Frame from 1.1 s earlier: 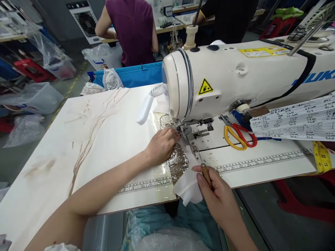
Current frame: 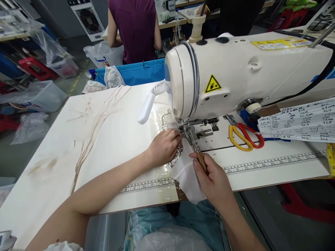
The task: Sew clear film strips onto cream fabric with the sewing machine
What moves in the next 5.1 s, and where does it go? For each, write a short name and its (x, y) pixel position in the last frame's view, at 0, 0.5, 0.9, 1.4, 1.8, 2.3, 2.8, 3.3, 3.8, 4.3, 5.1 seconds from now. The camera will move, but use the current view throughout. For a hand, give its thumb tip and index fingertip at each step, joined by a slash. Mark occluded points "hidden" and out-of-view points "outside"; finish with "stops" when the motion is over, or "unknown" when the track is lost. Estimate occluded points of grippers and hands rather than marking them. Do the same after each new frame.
wooden-handled awl: (200, 159) (200, 165) (188, 176) (193, 150) (192, 149) (192, 149) (192, 149) (191, 148) (190, 146) (202, 180) (206, 179)
sheer cream fabric piece: (187, 173) (185, 173) (179, 180) (181, 158) (180, 157) (180, 156) (180, 155) (179, 154) (179, 153) (186, 173) (192, 176)
left hand: (176, 145)/(183, 138) (177, 144)/(182, 137) (178, 135)/(180, 136) (177, 132)/(180, 134) (178, 131)/(181, 135) (178, 131)/(181, 134) (176, 133)/(178, 134) (174, 132)/(176, 133) (173, 133)/(176, 134) (176, 139)/(185, 140) (180, 149)/(187, 138)
right hand: (195, 160)/(190, 158) (192, 166)/(187, 158) (185, 178)/(177, 166) (196, 156)/(191, 147) (195, 156)/(189, 146) (195, 155)/(190, 147) (195, 154)/(191, 145) (195, 154)/(192, 145) (193, 153)/(191, 145) (207, 183)/(200, 173) (212, 185)/(204, 175)

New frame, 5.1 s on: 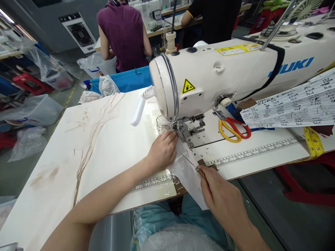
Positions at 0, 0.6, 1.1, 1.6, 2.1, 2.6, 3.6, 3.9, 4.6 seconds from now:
wooden-handled awl: (200, 172) (196, 163) (191, 161) (185, 155) (187, 159) (211, 162) (213, 161) (196, 170) (180, 155)
sheer cream fabric piece: (187, 171) (187, 166) (185, 160) (178, 151) (177, 146) (168, 133) (164, 127) (162, 122) (163, 121)
left hand: (175, 147)/(180, 136) (177, 152)/(182, 138) (179, 156)/(183, 142) (174, 148)/(176, 135) (179, 152)/(180, 139) (181, 153)/(180, 141) (181, 154)/(180, 140) (178, 148)/(177, 137) (174, 145)/(177, 137)
right hand: (205, 176)/(198, 168) (201, 166)/(195, 161) (197, 164)/(190, 159) (190, 156)/(185, 152) (190, 161)/(184, 156) (205, 163)/(200, 159) (205, 162)/(205, 153) (190, 166)/(183, 157) (179, 156)/(177, 150)

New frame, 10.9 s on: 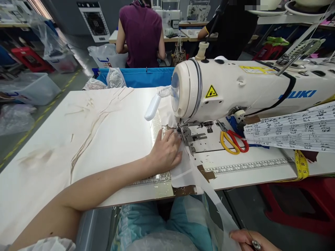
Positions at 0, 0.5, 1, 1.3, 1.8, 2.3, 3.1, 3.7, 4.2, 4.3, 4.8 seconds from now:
wooden-handled awl: hidden hidden (228, 208) (219, 197) (200, 191) (201, 196) (200, 191) (205, 189) (199, 173) (202, 163) (189, 150)
sheer cream fabric piece: (202, 183) (202, 181) (202, 185) (197, 181) (184, 175) (184, 172) (185, 166) (190, 184) (191, 180) (192, 171) (183, 152)
left hand: (182, 151)/(181, 139) (181, 154)/(182, 143) (181, 154)/(182, 143) (182, 155)/(183, 143) (175, 143)/(180, 139) (176, 145)/(179, 138) (179, 154)/(182, 143) (177, 143)/(182, 139) (177, 134)/(177, 135) stops

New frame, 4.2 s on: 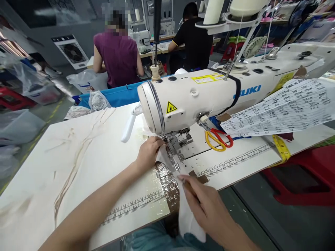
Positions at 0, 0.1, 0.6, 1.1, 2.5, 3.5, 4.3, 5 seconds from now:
wooden-handled awl: (187, 183) (190, 171) (177, 160) (176, 158) (205, 216) hidden (192, 181) (184, 170)
sheer cream fabric piece: (183, 192) (183, 181) (172, 163) (170, 161) (190, 200) (185, 203) (179, 187) (175, 185)
left hand: (164, 145)/(164, 146) (164, 146)/(165, 147) (164, 147)/(165, 147) (164, 146)/(164, 145) (165, 159)/(170, 150) (162, 157)/(169, 149) (160, 153)/(168, 149) (163, 157)/(169, 154)
right hand: (187, 187)/(178, 178) (189, 175)/(185, 165) (180, 162)/(175, 156) (179, 160)/(174, 154) (203, 220)/(194, 211) unknown

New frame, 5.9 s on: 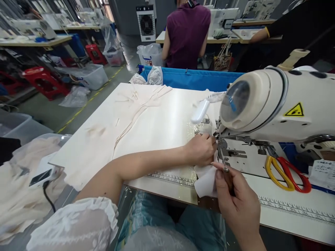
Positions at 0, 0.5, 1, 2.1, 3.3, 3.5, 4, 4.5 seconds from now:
wooden-handled awl: (227, 176) (230, 175) (227, 165) (225, 162) (234, 206) (234, 200) (233, 196) (229, 188)
sheer cream fabric piece: (206, 180) (209, 166) (210, 163) (210, 161) (216, 192) (217, 189) (218, 186) (219, 179)
left hand: (216, 154)/(210, 149) (209, 142)/(212, 146) (213, 140)/(213, 145) (212, 140)/(210, 143) (210, 159)/(218, 152) (210, 159)/(219, 151) (212, 164)/(220, 154) (213, 169)/(220, 158)
right hand: (217, 173)/(211, 165) (230, 176)/(227, 167) (231, 168)/(225, 161) (230, 166)/(224, 159) (239, 210)/(229, 198) (240, 208)/(229, 195) (240, 201)/(229, 190) (236, 195)/(225, 185)

